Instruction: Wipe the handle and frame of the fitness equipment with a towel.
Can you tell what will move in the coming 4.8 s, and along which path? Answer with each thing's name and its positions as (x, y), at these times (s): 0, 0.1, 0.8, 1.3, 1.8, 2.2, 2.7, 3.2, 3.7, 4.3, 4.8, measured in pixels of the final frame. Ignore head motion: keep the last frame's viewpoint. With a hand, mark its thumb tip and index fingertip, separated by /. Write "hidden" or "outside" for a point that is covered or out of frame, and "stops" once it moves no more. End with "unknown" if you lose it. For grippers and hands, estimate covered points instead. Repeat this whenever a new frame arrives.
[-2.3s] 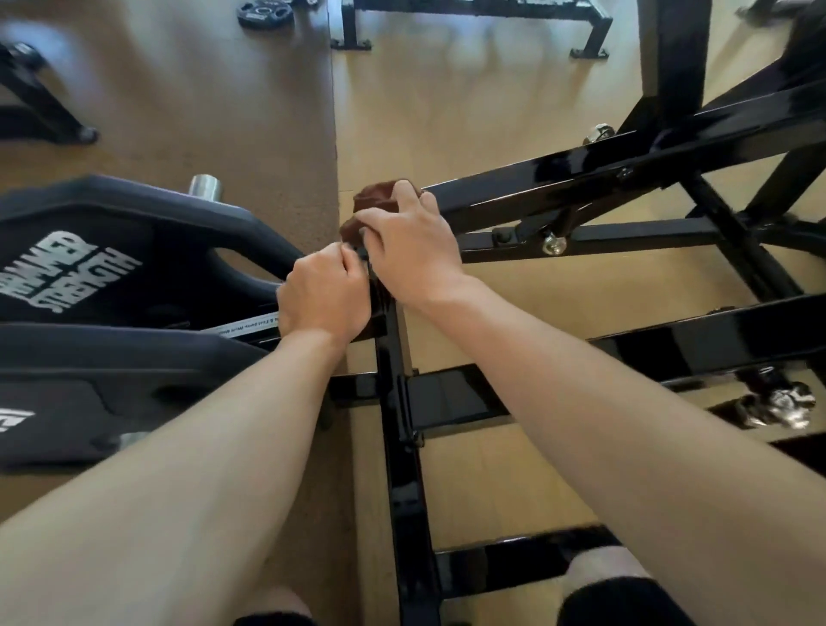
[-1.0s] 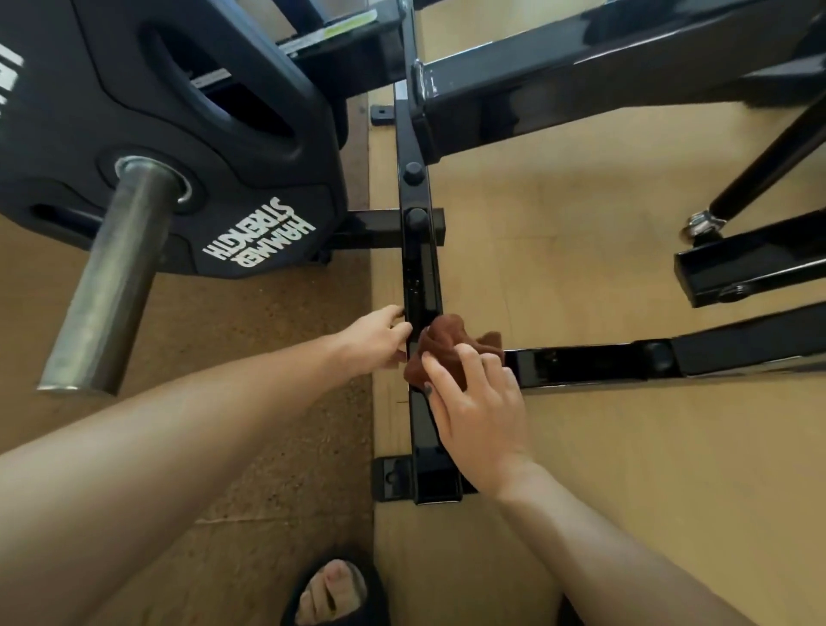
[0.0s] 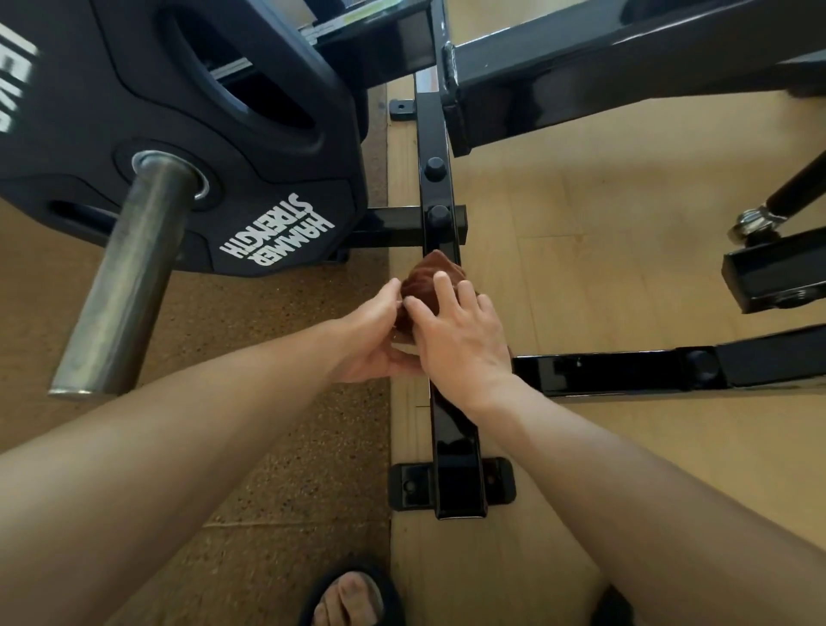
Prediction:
brown towel: (430, 284) (436, 303) (429, 226) (448, 256) (444, 194) (429, 193) (436, 196) (435, 208) (443, 231) (450, 276) (417, 460)
left hand: (404, 284)/(436, 312) (400, 289)/(432, 318) (425, 309)/(431, 320) (444, 339)/(429, 266) (441, 340)/(425, 255) (442, 339)/(423, 260) (440, 337)/(423, 251) (441, 338)/(423, 252) (438, 339)/(424, 254) (442, 337)/(423, 256) (286, 423)/(287, 342)
right hand: (420, 334)/(415, 299) (425, 367)/(419, 326) (419, 247)/(414, 218) (440, 285)/(443, 251) (445, 196)/(451, 178) (424, 237)/(417, 202) (434, 212)/(438, 189) (433, 226)/(438, 196) (440, 239)/(447, 218) (440, 288)/(453, 256) (425, 463)/(426, 428)

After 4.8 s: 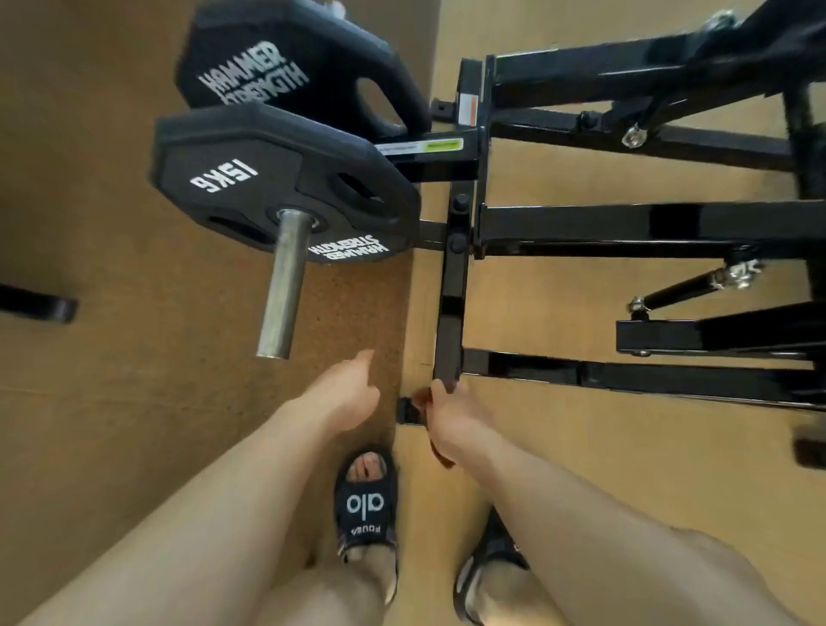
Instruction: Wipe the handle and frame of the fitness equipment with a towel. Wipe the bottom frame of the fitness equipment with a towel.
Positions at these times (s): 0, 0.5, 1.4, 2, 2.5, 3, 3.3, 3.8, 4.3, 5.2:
brown towel: (426, 407) (364, 451) hidden hidden hidden hidden hidden hidden outside outside
left hand: (373, 387)/(368, 341) (247, 356)/(241, 98) unknown
right hand: (430, 409)/(432, 390) (300, 140)/(338, 322) unknown

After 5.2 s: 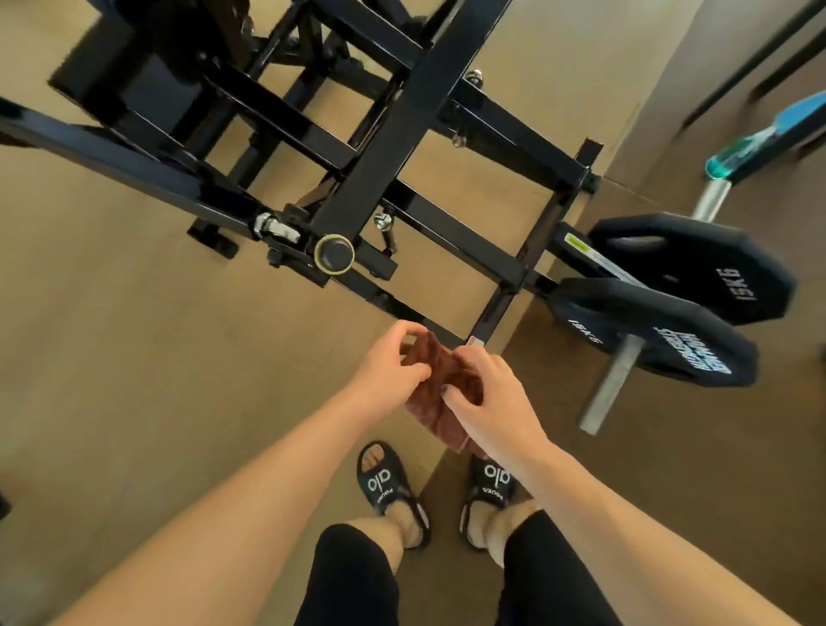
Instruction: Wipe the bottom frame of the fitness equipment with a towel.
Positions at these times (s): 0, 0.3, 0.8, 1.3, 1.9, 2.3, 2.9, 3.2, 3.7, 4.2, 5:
brown towel: (439, 385) (457, 350) (450, 296) (462, 330) (466, 333) (478, 308) (479, 307) (488, 292) (486, 293) (468, 333) (449, 360)
left hand: (424, 361)/(429, 329) (448, 333)/(448, 313) (447, 281)/(441, 272) (456, 320)/(452, 314) (459, 348)/(461, 321) (460, 348)/(462, 309) (460, 349)/(459, 325) (459, 348)/(458, 326) (458, 348)/(458, 325) (457, 349)/(459, 325) (436, 335)/(445, 317)
right hand: (443, 380)/(445, 352) (459, 351)/(462, 326) (450, 297)/(451, 272) (467, 326)/(461, 307) (465, 344)/(464, 328) (480, 316)/(480, 300) (483, 318)/(482, 301) (487, 304)/(490, 290) (488, 302)/(490, 288) (465, 353)/(470, 333) (452, 375)/(451, 360)

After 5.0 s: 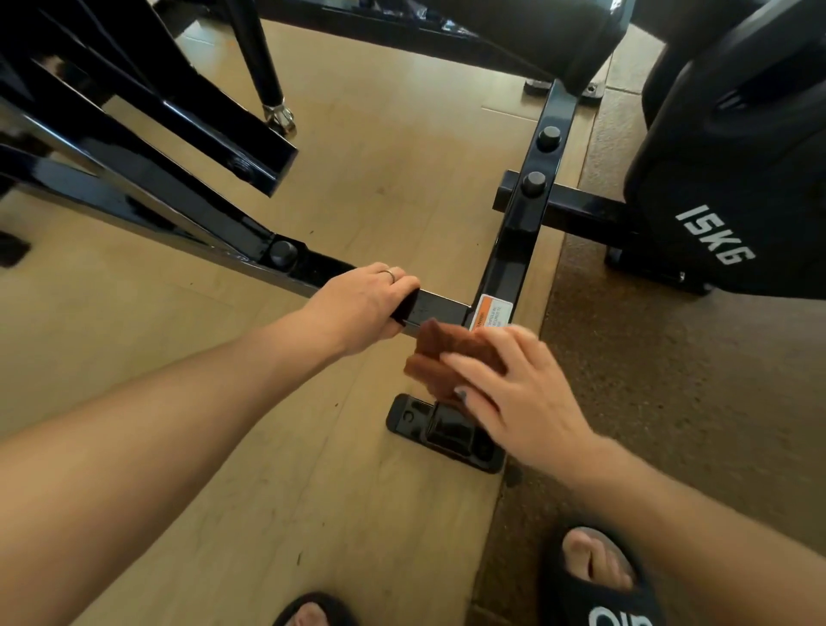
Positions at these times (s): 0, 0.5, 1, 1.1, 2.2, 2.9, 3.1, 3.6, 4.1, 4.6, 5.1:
brown towel: (448, 358) (447, 355) (386, 294) (356, 289) (409, 289) (441, 283) (438, 297) (366, 272) (410, 299) (356, 275) (282, 220)
left hand: (409, 313)/(421, 271) (413, 317)/(419, 273) (366, 313)/(368, 243) (340, 320)/(355, 233) (411, 293)/(392, 268) (438, 295)/(418, 269) (446, 315)/(460, 262) (371, 255)/(359, 233) (407, 330)/(422, 267) (362, 308)/(360, 246) (281, 233)/(274, 190)
right hand: (463, 391)/(452, 357) (463, 394)/(447, 355) (409, 325)/(381, 280) (374, 316)/(345, 269) (461, 284)/(445, 275) (463, 283)/(451, 275) (463, 285)/(454, 271) (463, 290)/(450, 273) (472, 288)/(453, 280) (433, 302)/(425, 302) (346, 319)/(351, 256)

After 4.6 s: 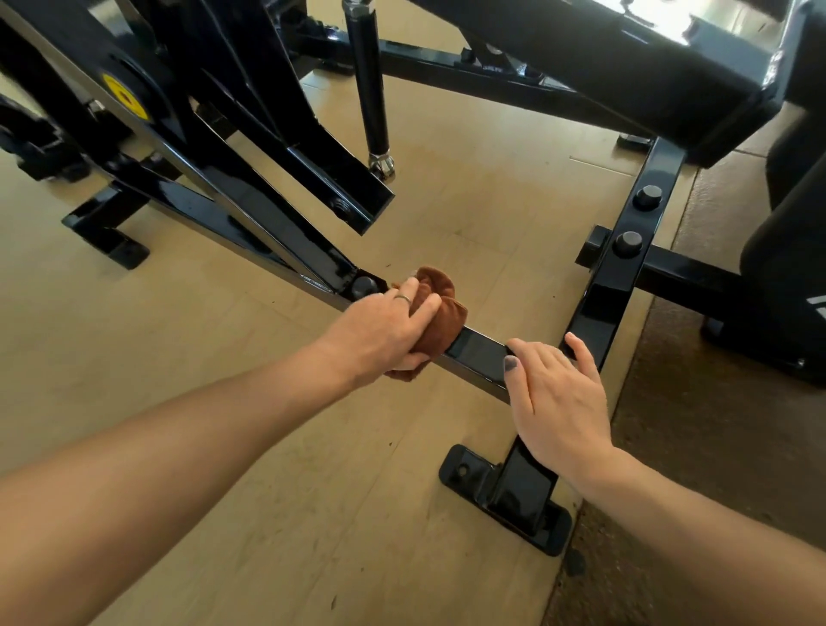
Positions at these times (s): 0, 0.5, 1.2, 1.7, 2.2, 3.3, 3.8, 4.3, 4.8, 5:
brown towel: (430, 318) (369, 259) (383, 298) (371, 299) (255, 189) (329, 261) (284, 210) (324, 132) (368, 184) (316, 140)
left hand: (432, 351)/(438, 289) (367, 271)/(366, 230) (403, 324)/(413, 279) (358, 329)/(390, 297) (237, 222)/(255, 179) (310, 301)/(346, 247) (275, 250)/(298, 197) (307, 173)/(316, 105) (351, 227)/(382, 169) (289, 200)/(320, 137)
right hand: (509, 358)/(497, 353) (416, 362)/(427, 297) (437, 366)/(421, 292) (445, 359)/(420, 289) (437, 369)/(418, 292) (330, 314)/(362, 276) (350, 325)/(367, 274) (426, 186)/(387, 185) (425, 208)/(373, 203) (409, 197)/(368, 208)

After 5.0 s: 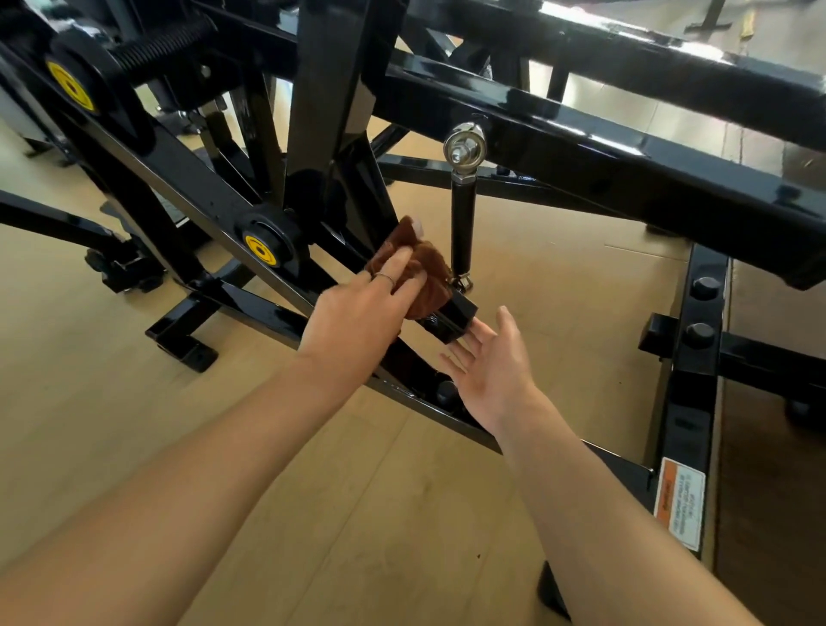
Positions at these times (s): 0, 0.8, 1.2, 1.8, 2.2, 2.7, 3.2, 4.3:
brown towel: (413, 268) (434, 293) (402, 252) (415, 273) (391, 224) (385, 235) (248, 207) (230, 199)
left hand: (387, 319)/(418, 266) (428, 340)/(452, 284) (375, 313)/(411, 256) (397, 327)/(435, 262) (354, 275)/(385, 202) (376, 287)/(410, 230) (239, 236)/(237, 182) (218, 200)/(248, 160)
right hand: (495, 309)/(451, 318) (493, 304)/(441, 311) (490, 302)/(450, 312) (485, 300)/(451, 309) (482, 287)/(453, 302) (472, 279)/(454, 301) (347, 240)/(332, 248) (313, 144)/(326, 132)

